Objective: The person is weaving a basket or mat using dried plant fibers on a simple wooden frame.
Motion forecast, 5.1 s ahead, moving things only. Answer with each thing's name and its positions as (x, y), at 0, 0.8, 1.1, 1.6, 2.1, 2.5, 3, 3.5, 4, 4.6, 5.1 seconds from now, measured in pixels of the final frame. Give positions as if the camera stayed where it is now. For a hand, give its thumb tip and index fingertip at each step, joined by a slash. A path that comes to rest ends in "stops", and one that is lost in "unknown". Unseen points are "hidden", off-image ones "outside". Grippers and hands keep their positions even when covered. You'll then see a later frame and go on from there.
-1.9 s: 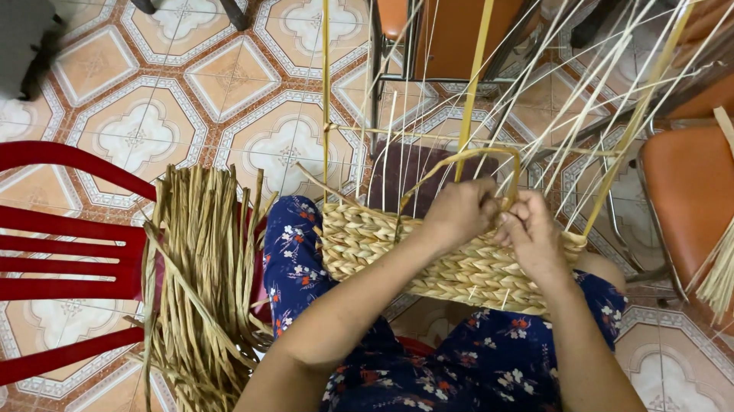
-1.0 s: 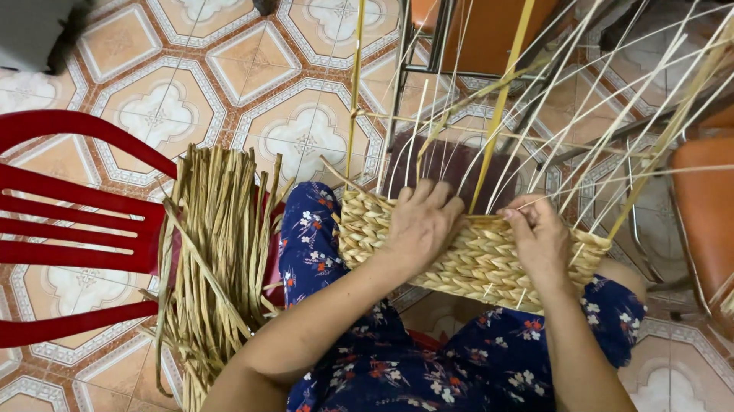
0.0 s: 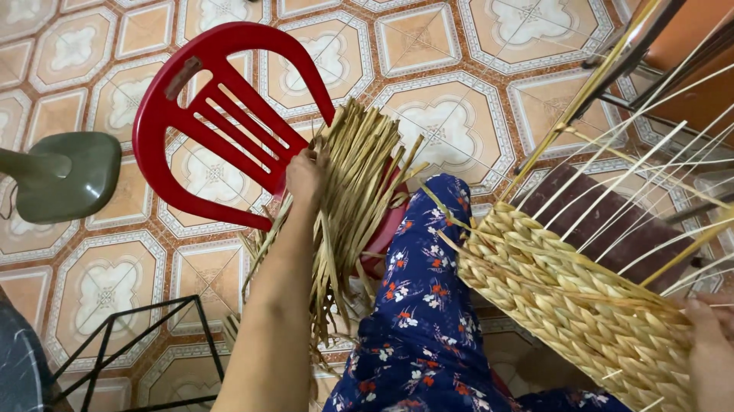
woven fiber panel on stick frame: (596, 300) (598, 316) (604, 313) (603, 313) (605, 313) (607, 312) (609, 312) (606, 313) (606, 312) (608, 309) (613, 306)
long pale dried fiber strand: (300, 189) (487, 263) (489, 263) (487, 260) (491, 262) (489, 258) (504, 239) (482, 247) (587, 297) (486, 244) (529, 214)
brownish dried fiber strand: (539, 283) (524, 263) (524, 263) (524, 263) (524, 263) (524, 263) (636, 206) (657, 213) (721, 173) (543, 214) (562, 213)
left hand: (327, 153)/(314, 157) (649, 297)/(646, 293) (660, 300)/(653, 289) (639, 297)/(645, 287) (623, 296)/(628, 283) (599, 296)/(617, 280) (660, 298)/(639, 288) (685, 258)/(679, 265) (621, 279)/(649, 248) (585, 282)/(639, 262) (654, 274)/(648, 267)
right hand: (694, 304)/(697, 305) (687, 312)/(686, 311) (680, 331)/(685, 329) (672, 317)/(671, 321) (689, 287)/(690, 288) (677, 301)/(672, 276) (656, 285)/(654, 283) (675, 288)/(665, 278) (642, 292)/(636, 274) (703, 283)/(698, 271) (653, 263)/(662, 260)

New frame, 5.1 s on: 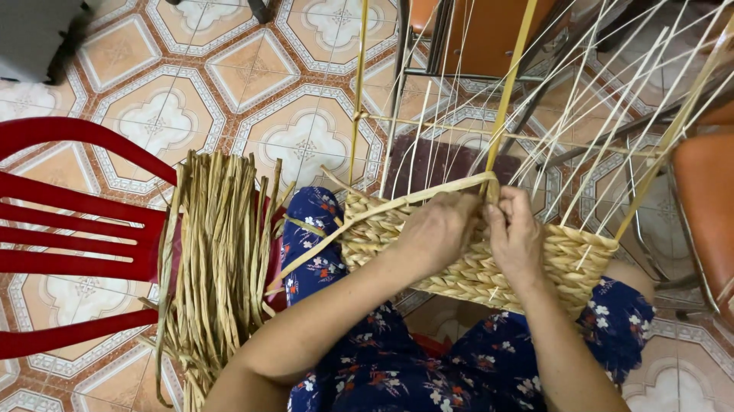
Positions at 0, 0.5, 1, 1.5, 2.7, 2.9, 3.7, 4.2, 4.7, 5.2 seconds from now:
long pale dried fiber strand: (384, 207) (524, 78) (531, 168) (353, 207) (330, 205) (330, 205) (330, 205) (330, 205) (336, 234) (321, 230)
brownish dried fiber strand: (367, 195) (367, 195) (420, 201) (398, 211) (418, 209) (476, 135) (415, 154) (414, 165) (381, 193) (381, 193)
olive-tan dried fiber strand: (361, 241) (361, 241) (361, 241) (398, 253) (348, 202) (391, 196) (524, 146) (539, 177) (335, 206) (347, 208)
left hand: (481, 215)/(477, 212) (477, 185)/(475, 167) (413, 190)/(423, 194) (333, 179)/(358, 188) (451, 236)/(441, 220) (452, 228)/(448, 225) (423, 232)/(425, 210) (450, 211)/(441, 208) (313, 191)/(306, 182) (417, 233)/(420, 216)
right hand: (491, 204)/(496, 199) (479, 208)/(477, 212) (496, 205)/(485, 194) (554, 211)/(546, 204) (463, 225)/(460, 220) (474, 217)/(474, 214) (464, 228)/(461, 221) (461, 228)/(457, 220) (465, 212)/(468, 211) (466, 223)/(461, 210)

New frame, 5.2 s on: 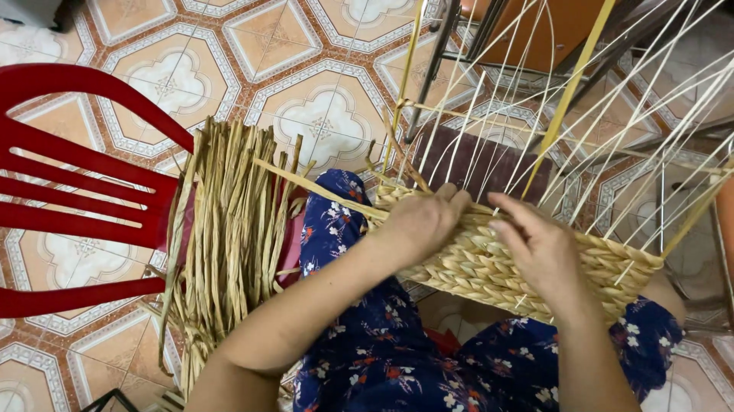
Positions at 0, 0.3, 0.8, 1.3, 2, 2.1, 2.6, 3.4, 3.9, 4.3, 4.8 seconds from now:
long pale dried fiber strand: (361, 207) (346, 178) (379, 88) (375, 186) (346, 218) (339, 217) (355, 217) (321, 216) stops
brownish dried fiber strand: (409, 169) (409, 169) (409, 169) (403, 164) (430, 205) (431, 202) (436, 185) (443, 159) (473, 126) (400, 144) (396, 168)
olive-tan dried fiber strand: (396, 185) (391, 185) (384, 183) (376, 182) (362, 221) (358, 222) (366, 228) (415, 137) (419, 159) (419, 98) (530, 163)
left hand: (447, 219)/(452, 201) (477, 198)/(459, 191) (472, 150)/(488, 170) (443, 209)/(443, 190) (437, 243)/(428, 214) (451, 236)/(451, 211) (456, 226)/(465, 210) (462, 213)/(446, 200) (454, 169)/(469, 182) (438, 209)/(434, 177) (430, 213)/(434, 197)
right hand: (504, 214)/(498, 199) (477, 207)/(479, 205) (497, 203)/(492, 198) (484, 208)/(480, 199) (489, 199)/(493, 185) (507, 194)/(507, 188) (499, 202)/(488, 193) (469, 203)/(468, 204) (482, 196)/(475, 192) (472, 207)/(463, 202) (469, 196)/(470, 193)

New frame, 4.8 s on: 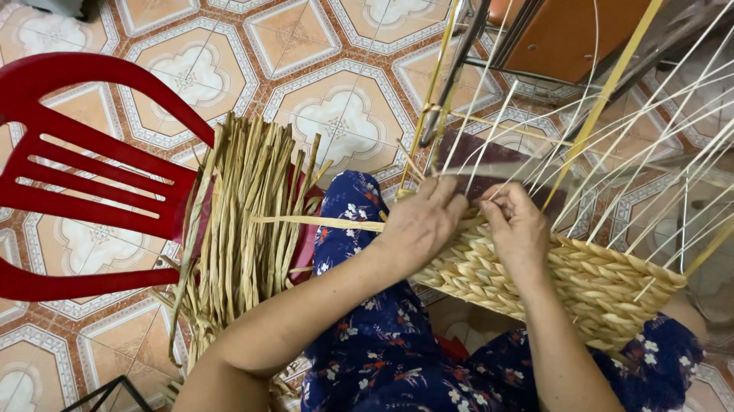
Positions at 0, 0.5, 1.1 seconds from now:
long pale dried fiber strand: (361, 225) (390, 228) (349, 125)
brownish dried fiber strand: (415, 169) (432, 194) hidden
olive-tan dried fiber strand: (550, 172) (398, 190) hidden
left hand: (447, 217)/(452, 201) (389, 174)/(374, 156) (458, 207)/(451, 184)
right hand: (486, 201)/(488, 199) (487, 200)/(491, 198) (462, 209)/(465, 203)

